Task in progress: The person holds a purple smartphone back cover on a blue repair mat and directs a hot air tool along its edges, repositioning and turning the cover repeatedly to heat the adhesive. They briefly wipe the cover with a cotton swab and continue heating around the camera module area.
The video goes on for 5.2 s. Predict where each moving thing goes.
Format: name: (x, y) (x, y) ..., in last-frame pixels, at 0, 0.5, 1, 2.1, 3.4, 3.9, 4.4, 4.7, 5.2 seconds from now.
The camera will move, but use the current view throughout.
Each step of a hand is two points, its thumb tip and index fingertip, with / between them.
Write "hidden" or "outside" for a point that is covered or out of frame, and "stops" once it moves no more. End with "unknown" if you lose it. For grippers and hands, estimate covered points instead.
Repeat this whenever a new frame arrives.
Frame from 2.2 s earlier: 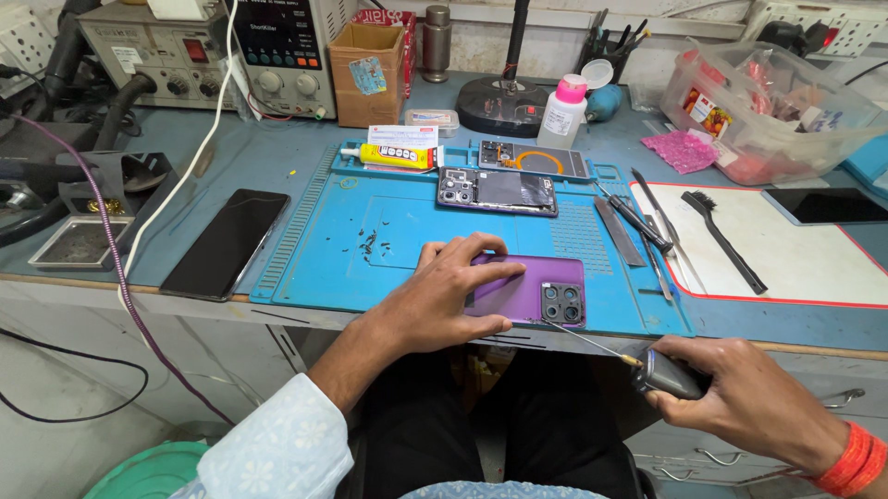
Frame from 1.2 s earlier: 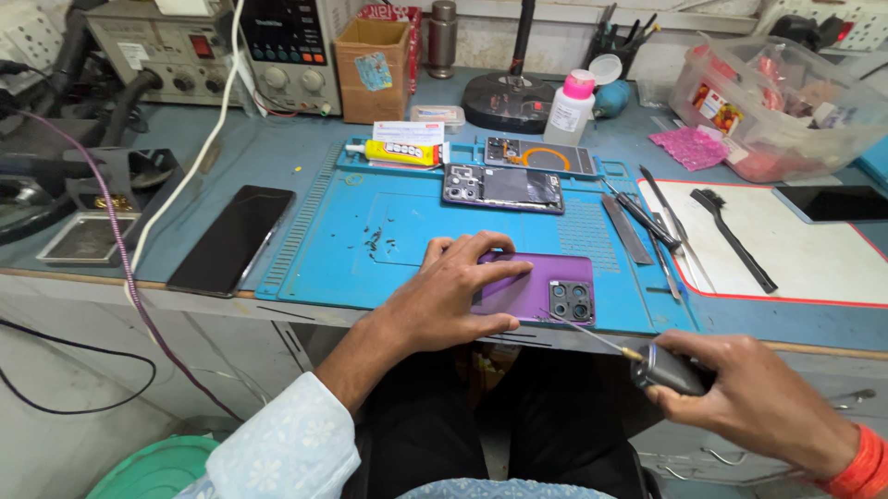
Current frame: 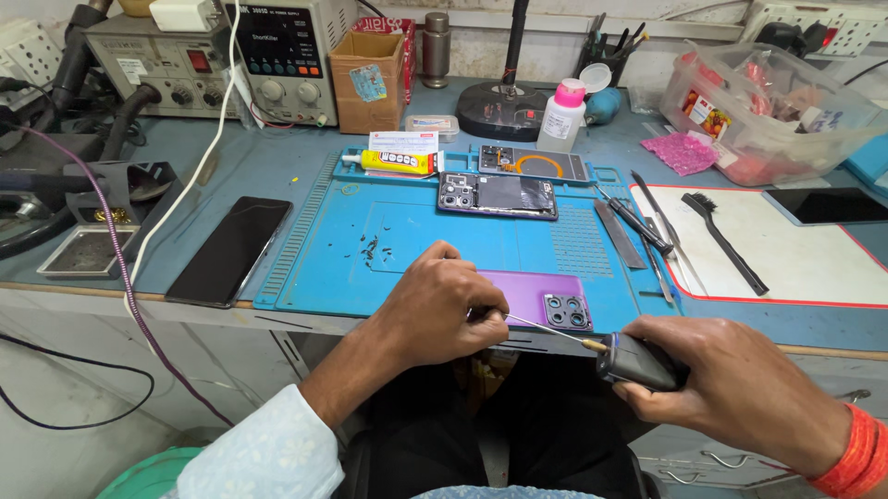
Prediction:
black handheld tool with thin metal rod: (635, 362) (627, 365) (624, 369) (673, 359) (715, 374) stops
left hand: (497, 321)/(498, 317) (489, 320)/(490, 319) (492, 320)/(490, 321) (366, 245)/(369, 236) (499, 339)/(524, 251) stops
right hand: (617, 395)/(623, 348) (608, 398)/(619, 348) (606, 404)/(620, 347) (653, 380)/(668, 346) (699, 402)/(709, 359) (703, 399)/(703, 347) stops

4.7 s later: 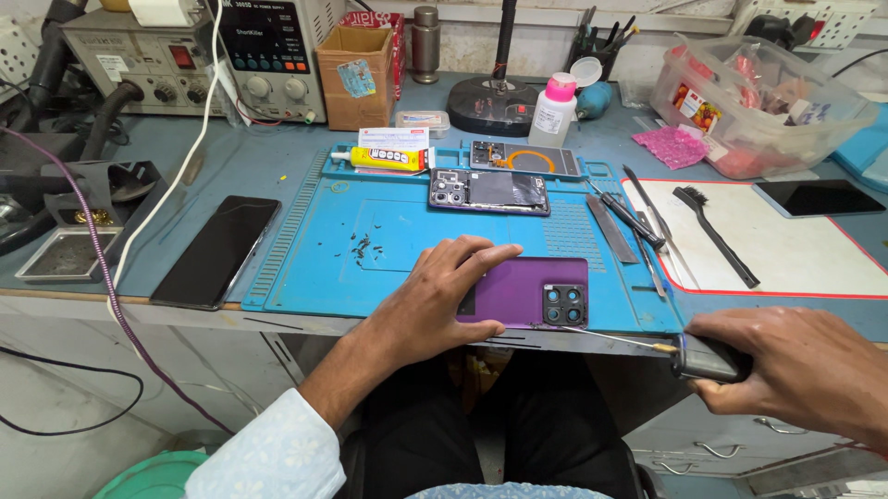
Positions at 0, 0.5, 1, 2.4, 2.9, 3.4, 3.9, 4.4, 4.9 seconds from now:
black handheld tool with thin metal rod: (708, 360) (707, 360) (705, 360) (738, 352) (740, 353) (739, 351) (730, 360) (720, 368) (732, 353)
right hand: (696, 390)/(693, 339) (697, 390)/(693, 339) (692, 390)/(689, 342) (732, 380)/(728, 334) (732, 381)/(727, 334) (732, 379)/(728, 332) (726, 387)/(720, 347) (706, 394)/(704, 350) (717, 383)/(719, 337)

